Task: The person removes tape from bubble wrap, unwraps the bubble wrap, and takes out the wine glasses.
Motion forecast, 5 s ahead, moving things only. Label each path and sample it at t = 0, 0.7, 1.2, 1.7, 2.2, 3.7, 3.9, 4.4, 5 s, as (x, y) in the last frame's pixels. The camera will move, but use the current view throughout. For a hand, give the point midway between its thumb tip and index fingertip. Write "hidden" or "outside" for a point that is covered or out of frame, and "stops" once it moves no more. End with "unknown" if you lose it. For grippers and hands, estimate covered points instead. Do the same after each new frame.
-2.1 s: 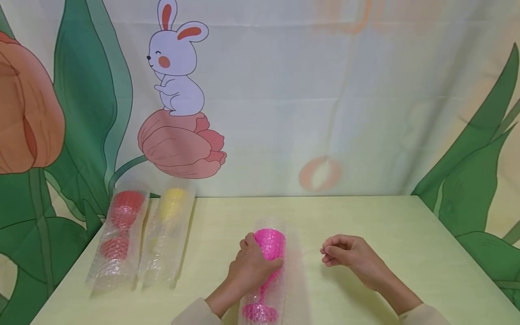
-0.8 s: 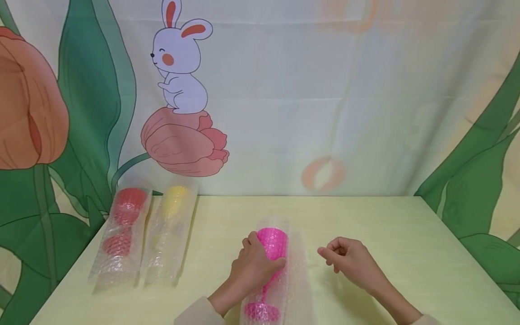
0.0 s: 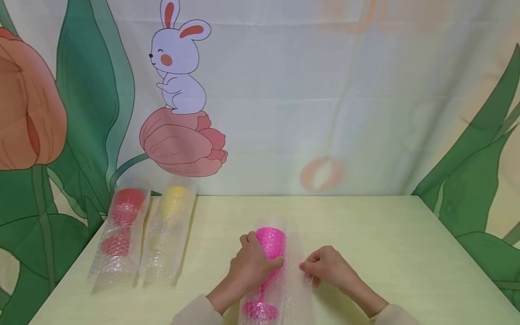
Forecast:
pink plastic wine glass: (267, 267) (264, 266) (262, 266) (259, 266) (254, 265) (255, 267) (256, 267) (258, 266) (263, 268)
clear bubble wrap sheet: (275, 276) (275, 275) (274, 275) (274, 275) (273, 274) (277, 275) (277, 275) (281, 275) (286, 275)
left hand: (262, 239) (270, 233) (267, 232) (258, 232) (253, 230) (262, 237) stops
right hand: (292, 260) (292, 259) (293, 256) (294, 257) (296, 257) (303, 258) (305, 259) (309, 259) (316, 260)

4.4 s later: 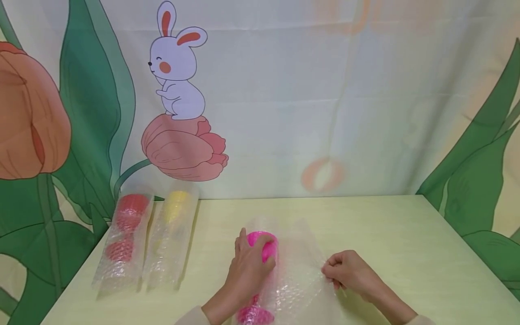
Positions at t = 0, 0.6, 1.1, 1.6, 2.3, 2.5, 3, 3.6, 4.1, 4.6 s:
pink plastic wine glass: (260, 269) (265, 270) (263, 270) (262, 270) (258, 269) (256, 269) (252, 269) (248, 270) (245, 269) (242, 269)
left hand: (264, 240) (266, 240) (264, 241) (263, 243) (256, 243) (257, 245) (254, 246) (251, 249) (245, 244) (243, 244)

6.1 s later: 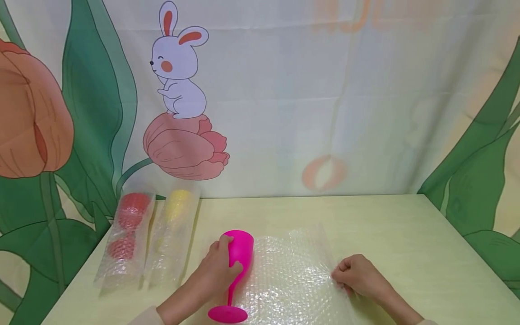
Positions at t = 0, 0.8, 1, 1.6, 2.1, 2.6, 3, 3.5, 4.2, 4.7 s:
pink plastic wine glass: (236, 267) (232, 266) (230, 266) (231, 265) (233, 266) (233, 263) (229, 259) (229, 263) (230, 273) (229, 282)
left hand: (232, 241) (227, 239) (224, 239) (224, 238) (226, 239) (230, 239) (229, 234) (224, 235) (229, 252) (229, 262)

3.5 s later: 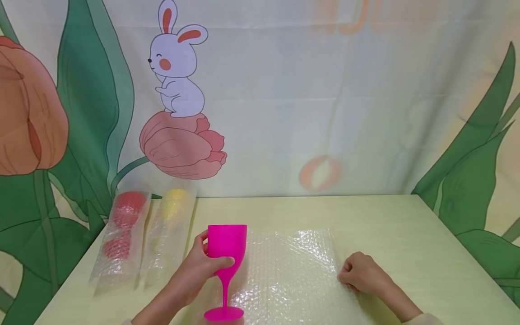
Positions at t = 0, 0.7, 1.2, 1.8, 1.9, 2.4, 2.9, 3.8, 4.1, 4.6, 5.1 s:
pink plastic wine glass: (226, 263) (227, 272) (227, 281) (220, 288) (220, 288) (216, 292) (215, 291) (212, 283) (213, 279) (214, 271) (212, 264)
left hand: (221, 234) (226, 251) (226, 261) (226, 271) (225, 270) (223, 277) (221, 277) (221, 267) (222, 261) (223, 254) (220, 249)

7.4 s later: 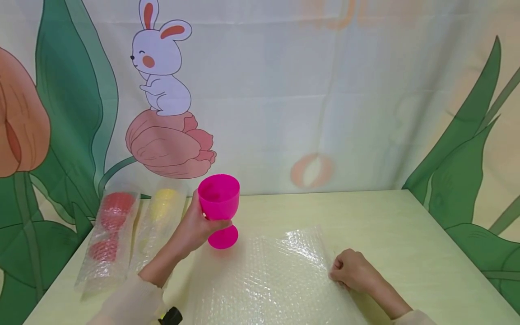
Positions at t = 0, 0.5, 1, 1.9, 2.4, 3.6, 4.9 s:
pink plastic wine glass: (219, 206) (221, 196) (223, 191) (220, 184) (219, 184) (221, 188) (223, 187)
left hand: (221, 199) (222, 189) (223, 182) (218, 176) (219, 177) (222, 181) (222, 183)

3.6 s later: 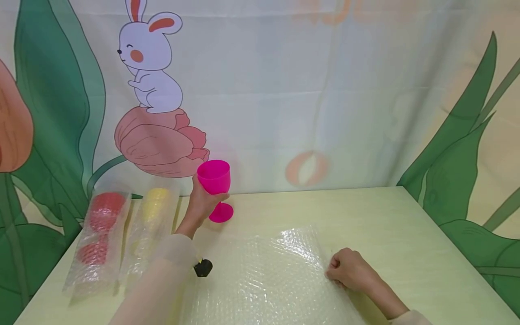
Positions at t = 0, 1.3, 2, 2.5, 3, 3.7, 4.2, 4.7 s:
clear bubble wrap sheet: (259, 277) (260, 276) (260, 278) (265, 277) (279, 275) (297, 272) (307, 270) (314, 269)
left hand: (216, 180) (216, 182) (206, 185) (202, 188) (200, 194) (189, 198) (175, 198) (160, 202)
right hand: (316, 264) (317, 264) (318, 265) (321, 263) (330, 259) (343, 251) (352, 249) (357, 246)

